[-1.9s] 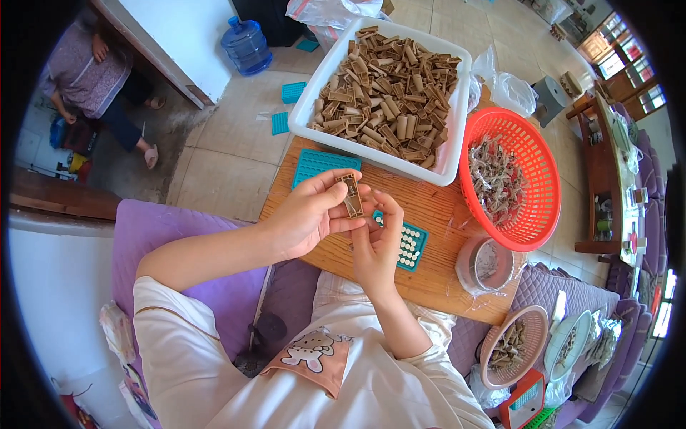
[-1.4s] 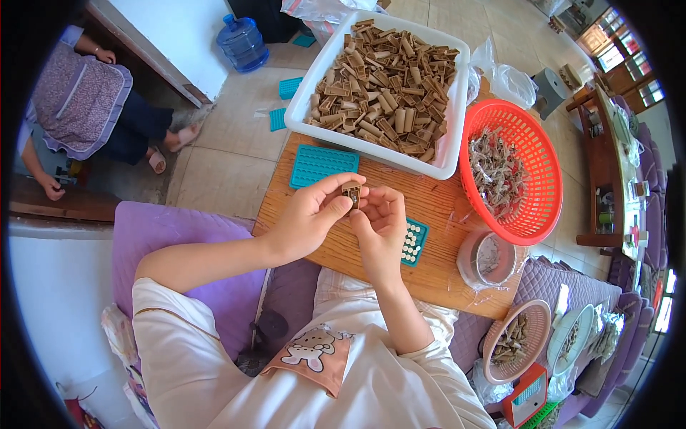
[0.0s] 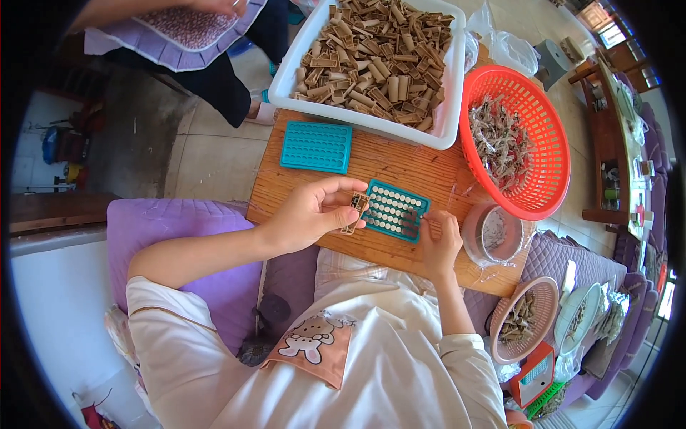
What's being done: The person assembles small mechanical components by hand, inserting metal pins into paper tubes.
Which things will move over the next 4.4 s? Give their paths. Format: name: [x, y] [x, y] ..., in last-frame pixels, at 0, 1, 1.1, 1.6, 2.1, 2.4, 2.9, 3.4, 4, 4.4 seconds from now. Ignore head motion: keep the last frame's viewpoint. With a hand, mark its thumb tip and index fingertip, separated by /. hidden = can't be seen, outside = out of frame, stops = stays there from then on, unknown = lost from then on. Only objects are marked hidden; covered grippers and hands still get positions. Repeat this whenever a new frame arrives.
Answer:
brown half-tube casing with metal contacts: [356, 209] [355, 215] [354, 215] [348, 225] [353, 225] stops
left hand: [357, 212]/[366, 190] [355, 218]/[363, 204] [355, 220]/[364, 206] [346, 226]/[362, 220] [350, 230]/[366, 220] [351, 234]/[369, 221] [351, 232]/[368, 217] [355, 234]/[369, 219] [349, 229]/[363, 220] [350, 230]/[365, 223]
right hand: [426, 223]/[430, 217] [365, 217]/[376, 213] [363, 218]/[373, 215] [427, 222]/[432, 212] [418, 228]/[422, 218] [369, 236]/[383, 228] [366, 236]/[383, 236] [363, 233]/[376, 233] [431, 223]/[440, 212] [419, 238]/[420, 230]

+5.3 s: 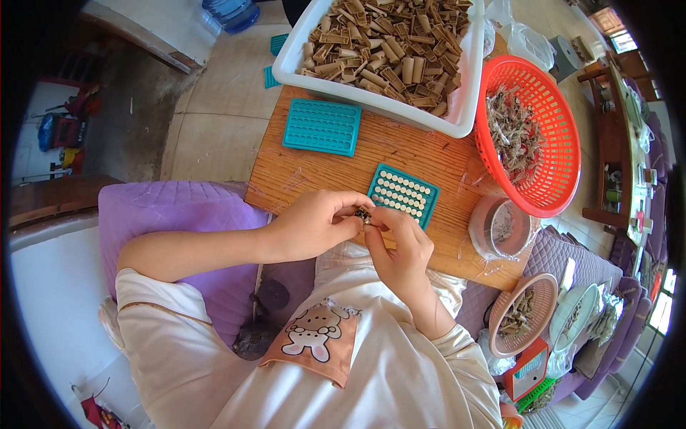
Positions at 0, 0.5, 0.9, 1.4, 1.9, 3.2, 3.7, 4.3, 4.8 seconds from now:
brown half-tube casing with metal contacts: [362, 216] [359, 214] [355, 214] [356, 216] [353, 252] [363, 270] stops
left hand: [357, 227]/[372, 213] [356, 223]/[365, 213] [364, 225]/[368, 218] [363, 222]/[367, 220] [346, 260]/[352, 253] [368, 275]/[377, 276] [368, 277]/[375, 279] [366, 273]/[373, 274] [370, 269]/[379, 271]
right hand: [372, 227]/[376, 214] [367, 224]/[371, 202] [362, 225]/[364, 189] [355, 225]/[359, 207] [354, 264]/[359, 256] [348, 25]/[351, 16] outside outside outside/[490, 8]

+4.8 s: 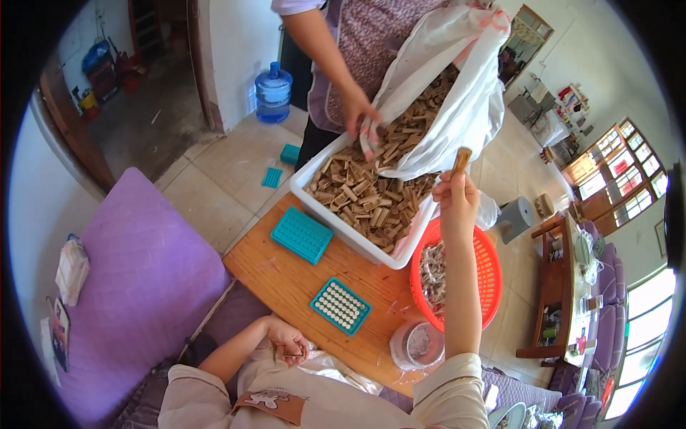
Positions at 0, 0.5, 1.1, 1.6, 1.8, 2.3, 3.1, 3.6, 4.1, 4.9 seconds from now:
brown half-tube casing with metal contacts: [295, 352] [291, 353] [307, 354] [371, 312] [382, 311] [390, 325] [388, 328] [384, 325] [356, 304] [367, 305]
brown half-tube cover: [461, 163] [378, 198] [395, 218] [398, 326] [408, 324] [407, 326] [394, 330] [387, 325] [358, 305] [369, 306]
left hand: [300, 356]/[306, 361] [294, 356]/[301, 363] [308, 365]/[318, 361] [368, 306]/[378, 297] [376, 303]/[385, 292] [385, 325]/[391, 302] [394, 341]/[397, 317] [389, 325]/[396, 322] [348, 287]/[371, 296] [359, 294]/[378, 297]
right hand: [455, 178]/[441, 183] [382, 206]/[382, 194] [395, 229]/[396, 219] [393, 332]/[399, 322] [403, 331]/[402, 323] [400, 335]/[404, 324] [383, 340]/[394, 330] [370, 335]/[376, 326] [430, 343]/[432, 338] [431, 342]/[431, 340]

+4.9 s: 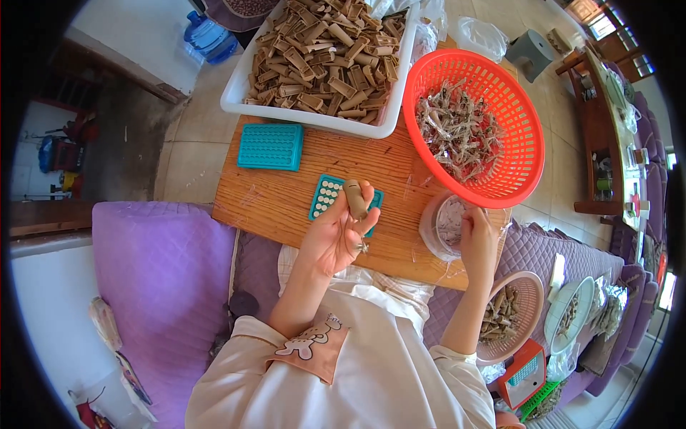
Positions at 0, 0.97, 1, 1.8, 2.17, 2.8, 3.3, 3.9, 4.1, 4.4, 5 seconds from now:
brown half-tube casing with metal contacts: [355, 201] [385, 242] [385, 241] [389, 240] [399, 245] [385, 250] [422, 244] hidden hidden hidden hidden
brown half-tube cover: [357, 201] [388, 243] [388, 242] [391, 241] [401, 246] [388, 251] [424, 245] hidden hidden hidden hidden
bunch of clear-wrapped wired components: hidden hidden hidden hidden hidden hidden hidden hidden [460, 144] [443, 139] [514, 101]
small wired component: hidden hidden hidden hidden hidden hidden hidden hidden [455, 102] [440, 90] [367, 201]
left hand: [340, 190]/[365, 185] [380, 223]/[404, 225] [379, 222]/[404, 225] [390, 226]/[407, 222] [400, 231]/[419, 227] [391, 263]/[397, 235] [415, 233]/[424, 212] [431, 116]/[430, 113] [447, 109]/[447, 100] [439, 98]/[441, 90] [375, 198]/[375, 198]
right hand: [468, 221]/[469, 218] [407, 246]/[412, 243] [408, 245]/[413, 242] [409, 236]/[410, 235] [413, 241]/[420, 237] [408, 242]/[411, 229] [432, 258]/[421, 256] [528, 289]/[541, 280] [511, 207]/[515, 193] [446, 137]/[453, 129] [542, 104]/[551, 91]

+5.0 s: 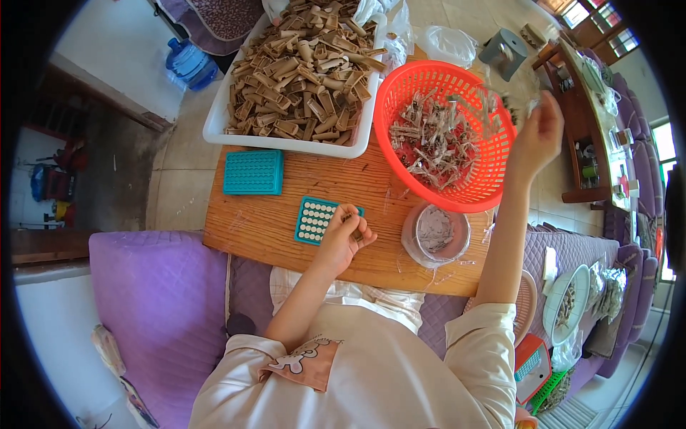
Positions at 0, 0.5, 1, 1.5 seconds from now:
bunch of clear-wrapped wired components: [486, 107] [531, 100] [468, 150] [413, 131]
small wired component: [349, 218] [345, 227] stops
left hand: [358, 214]/[357, 214] [354, 233]/[353, 231] [344, 236]/[342, 235] [342, 241]/[341, 239]
right hand: [513, 106]/[522, 92] [562, 112]/[575, 107] [474, 154]/[481, 140] [417, 141]/[417, 135]

